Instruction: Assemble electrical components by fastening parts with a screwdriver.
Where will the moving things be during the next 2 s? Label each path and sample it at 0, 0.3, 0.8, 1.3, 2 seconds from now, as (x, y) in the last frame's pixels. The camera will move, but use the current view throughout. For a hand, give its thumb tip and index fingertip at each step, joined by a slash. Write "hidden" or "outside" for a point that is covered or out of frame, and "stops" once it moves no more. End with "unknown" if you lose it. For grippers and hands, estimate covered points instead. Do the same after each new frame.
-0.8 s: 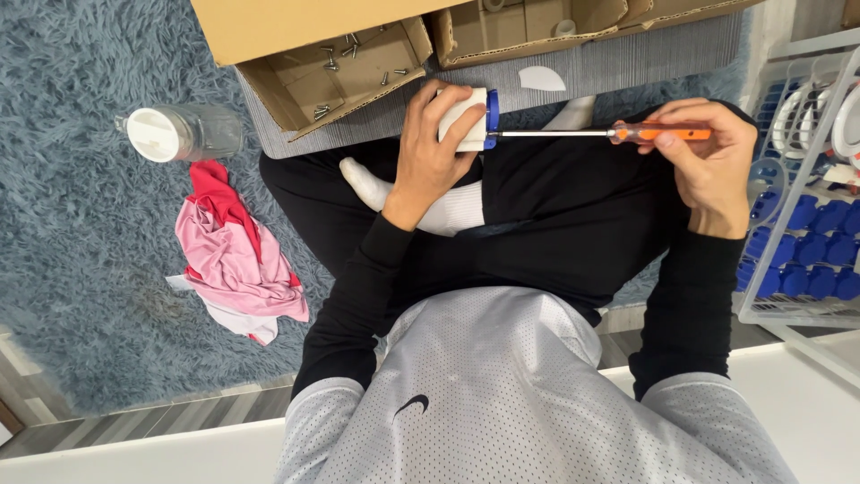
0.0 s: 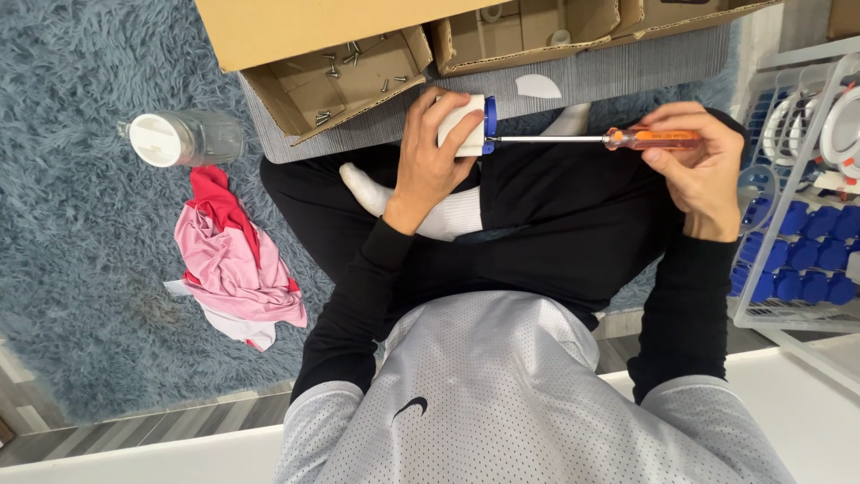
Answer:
right hand: (646, 151)/(650, 126) (650, 133)/(647, 129) (657, 119)/(639, 132) (655, 129)/(641, 127) (657, 130)/(639, 132)

